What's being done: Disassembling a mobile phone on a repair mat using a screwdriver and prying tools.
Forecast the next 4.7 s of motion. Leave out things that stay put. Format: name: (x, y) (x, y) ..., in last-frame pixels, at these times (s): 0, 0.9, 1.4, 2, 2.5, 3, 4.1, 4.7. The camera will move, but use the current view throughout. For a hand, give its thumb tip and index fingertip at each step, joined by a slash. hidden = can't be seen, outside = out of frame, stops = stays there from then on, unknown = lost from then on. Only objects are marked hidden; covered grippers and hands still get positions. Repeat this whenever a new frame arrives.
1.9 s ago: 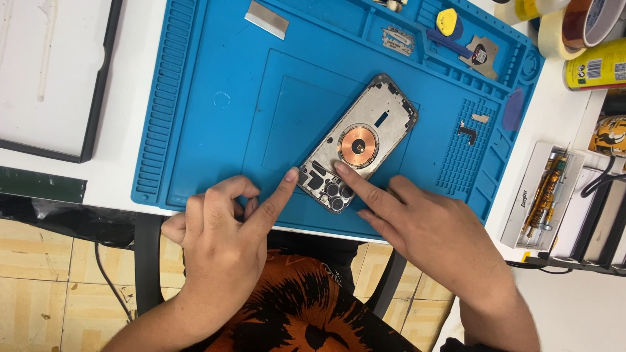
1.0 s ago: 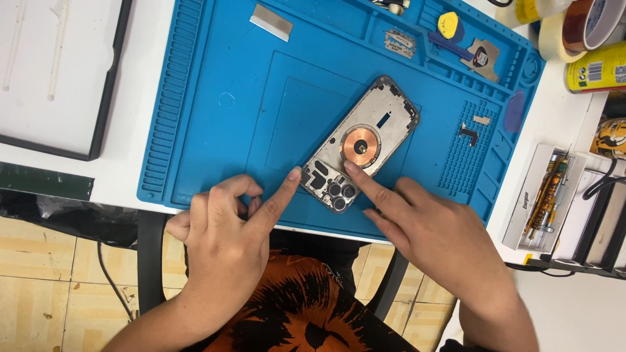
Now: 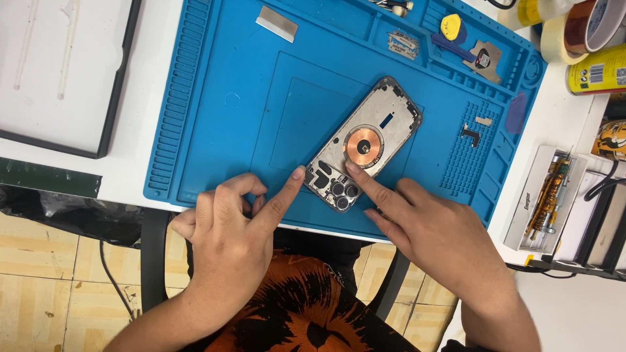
scraper tool with black and yellow handle: hidden hidden (386, 226) (384, 343) outside outside (412, 276) (406, 210)
left hand: (246, 192)/(294, 169) (247, 198)/(296, 175) (250, 232)/(249, 216) outside outside outside outside (307, 217)/(294, 171)
right hand: (371, 218)/(353, 169) (369, 220)/(349, 173) (370, 230)/(350, 177) (361, 347)/(338, 312) outside outside (402, 294)/(372, 248) (397, 221)/(369, 175)

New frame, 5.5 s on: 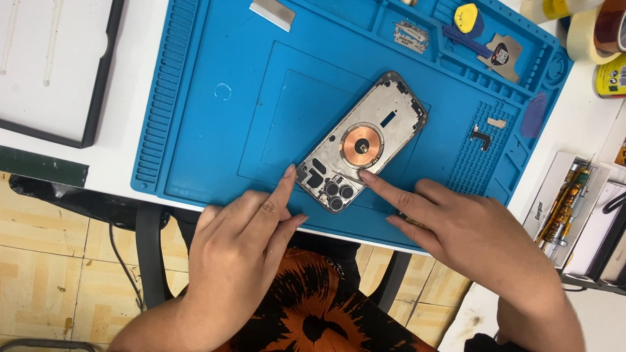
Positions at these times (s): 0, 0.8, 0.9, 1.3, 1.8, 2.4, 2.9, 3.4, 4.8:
scraper tool with black and yellow handle: (404, 214) (403, 215) (403, 214) (402, 213) (405, 210) (402, 208) (401, 208) (403, 209) (412, 192)
left hand: (300, 217)/(290, 173) (301, 215)/(292, 172) (300, 216)/(293, 173) (300, 217)/(294, 174) (300, 218)/(293, 172) (301, 217)/(294, 170) (304, 218)/(297, 171) (309, 217)/(303, 172) (309, 216)/(302, 166)
right hand: (397, 227)/(369, 178) (395, 229)/(362, 180) (395, 229)/(361, 180) (394, 228)/(362, 179) (395, 226)/(366, 172) (392, 226)/(366, 168) (392, 224)/(363, 169) (392, 223)/(363, 167) (392, 219)/(374, 157)

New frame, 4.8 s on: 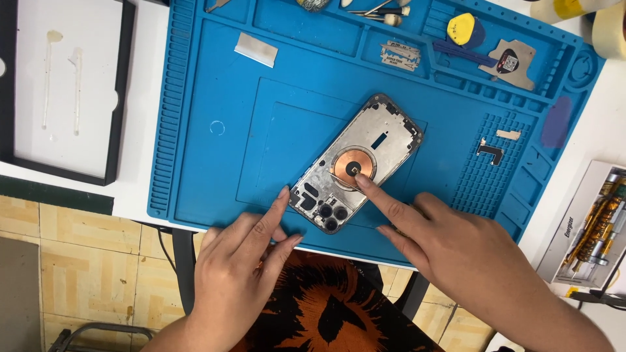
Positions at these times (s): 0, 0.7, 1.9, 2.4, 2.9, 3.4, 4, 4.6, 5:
scraper tool with black and yellow handle: (403, 215) (396, 207) (378, 213) (378, 215) (376, 216) (376, 217) (382, 215) stops
left hand: (297, 239)/(285, 195) (298, 239)/(286, 194) (296, 239)/(283, 195) (295, 241)/(280, 197) (295, 242)/(282, 198) (296, 244)/(276, 195) (296, 243)/(280, 218) (298, 243)/(283, 232) (297, 245)/(282, 233)
right hand: (385, 240)/(362, 180) (375, 239)/(353, 176) (369, 243)/(332, 190) (370, 246)/(333, 193) (370, 247)/(326, 192) (372, 251)/(328, 194) (374, 247)/(336, 188) stops

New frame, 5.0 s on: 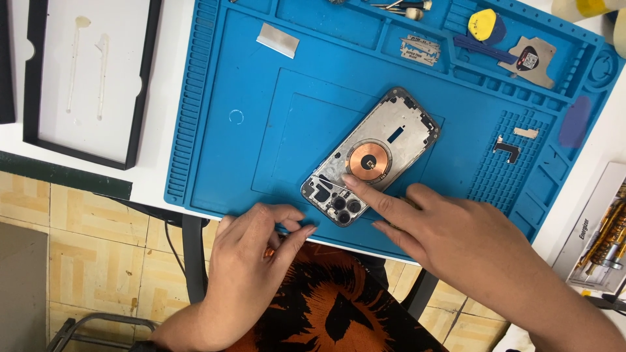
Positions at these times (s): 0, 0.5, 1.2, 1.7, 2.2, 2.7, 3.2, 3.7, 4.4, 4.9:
scraper tool with black and yellow handle: (398, 207) (398, 207) (399, 207) (401, 239) (394, 279) (390, 293) (412, 314) outside (486, 348) (448, 295)
left hand: (310, 234)/(297, 221) (311, 233)/(298, 222) (311, 232)/(298, 224) (291, 257)/(282, 246) (314, 289)/(328, 272) (303, 291)/(311, 280) (303, 318)/(290, 322) outside outside (83, 239)/(76, 239)
right hand: (386, 237)/(349, 180) (385, 239)/(349, 181) (384, 237)/(350, 179) (396, 252)/(352, 208) (392, 300)/(343, 257) (386, 307)/(336, 268) (405, 342)/(340, 294) outside/(349, 338) outside/(419, 289) (432, 317)/(401, 245)

